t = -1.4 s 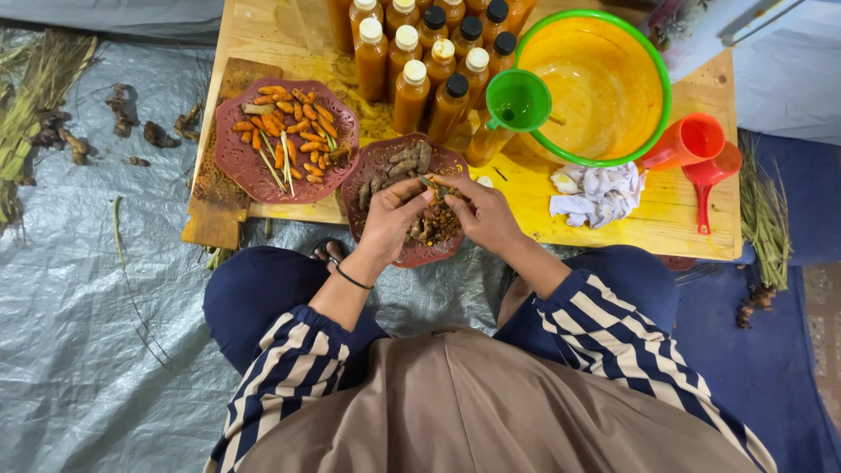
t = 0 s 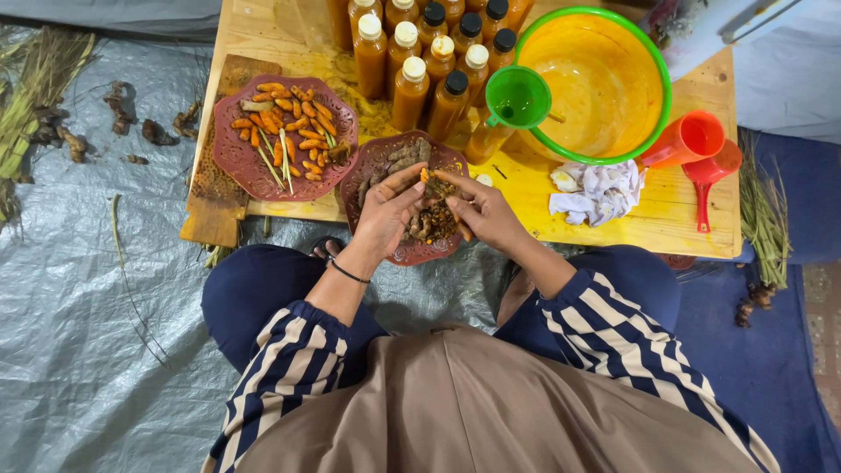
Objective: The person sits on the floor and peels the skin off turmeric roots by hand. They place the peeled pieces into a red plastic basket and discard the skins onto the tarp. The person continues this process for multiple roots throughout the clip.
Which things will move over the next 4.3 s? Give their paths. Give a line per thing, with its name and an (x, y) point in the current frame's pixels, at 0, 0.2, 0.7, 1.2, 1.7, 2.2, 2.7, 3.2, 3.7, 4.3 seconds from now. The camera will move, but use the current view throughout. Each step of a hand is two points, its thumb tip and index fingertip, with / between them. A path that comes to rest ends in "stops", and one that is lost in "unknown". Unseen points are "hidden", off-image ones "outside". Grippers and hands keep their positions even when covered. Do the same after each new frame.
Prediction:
small turmeric root: (423, 179) (426, 180) (429, 185) (433, 188) (430, 184) (428, 182) (432, 190) (425, 184) (434, 192) (431, 188)

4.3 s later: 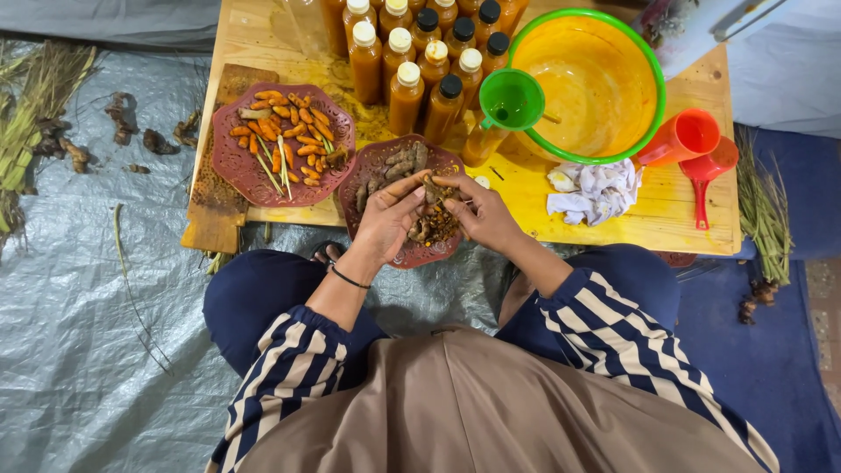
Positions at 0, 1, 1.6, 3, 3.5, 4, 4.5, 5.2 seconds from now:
small knife with pink handle: (448, 192) (455, 190) (451, 192) (448, 191) (463, 199) (453, 195) (466, 203) (440, 192)

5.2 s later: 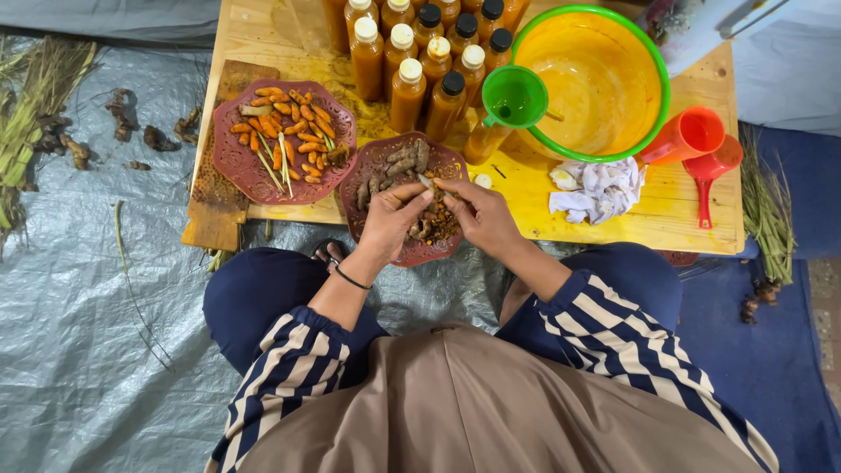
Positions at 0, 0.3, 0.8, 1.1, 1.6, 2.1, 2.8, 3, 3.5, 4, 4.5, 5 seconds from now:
small knife with pink handle: (440, 191) (459, 194) (459, 194) (459, 195) (456, 192) (462, 204) (443, 191) (441, 191) (440, 192) (437, 189) (441, 189) (452, 191)
left hand: (430, 196)/(430, 185) (430, 194)/(431, 181) (426, 194)/(428, 181) (421, 189)/(427, 176) (428, 192)/(430, 179) (415, 186)/(418, 170) (416, 191)/(420, 166) (419, 191)/(417, 164) (419, 190)/(415, 166) (423, 192)/(418, 170) (425, 197)/(422, 173) (419, 188)/(417, 166)

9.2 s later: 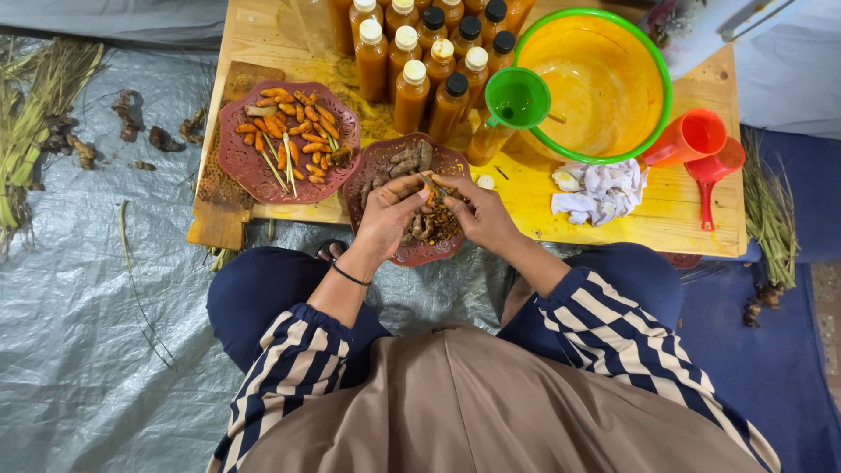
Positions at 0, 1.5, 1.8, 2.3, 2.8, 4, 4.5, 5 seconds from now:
small knife with pink handle: (444, 189) (460, 198) (448, 195) (446, 195) (450, 189) (454, 191) (461, 199) (454, 192)

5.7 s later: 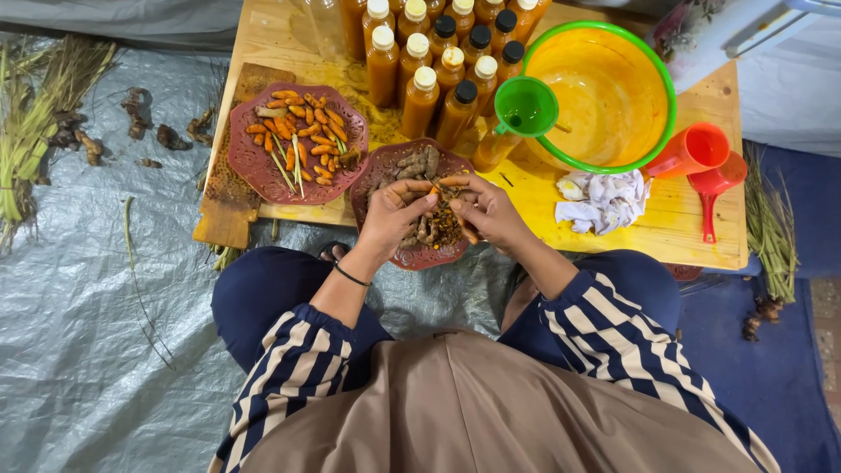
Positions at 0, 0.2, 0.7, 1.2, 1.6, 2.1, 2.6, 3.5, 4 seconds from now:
small knife with pink handle: (459, 200) (455, 197) (472, 216) (462, 205) (461, 204) (470, 215) (468, 214) (452, 197) (469, 217)

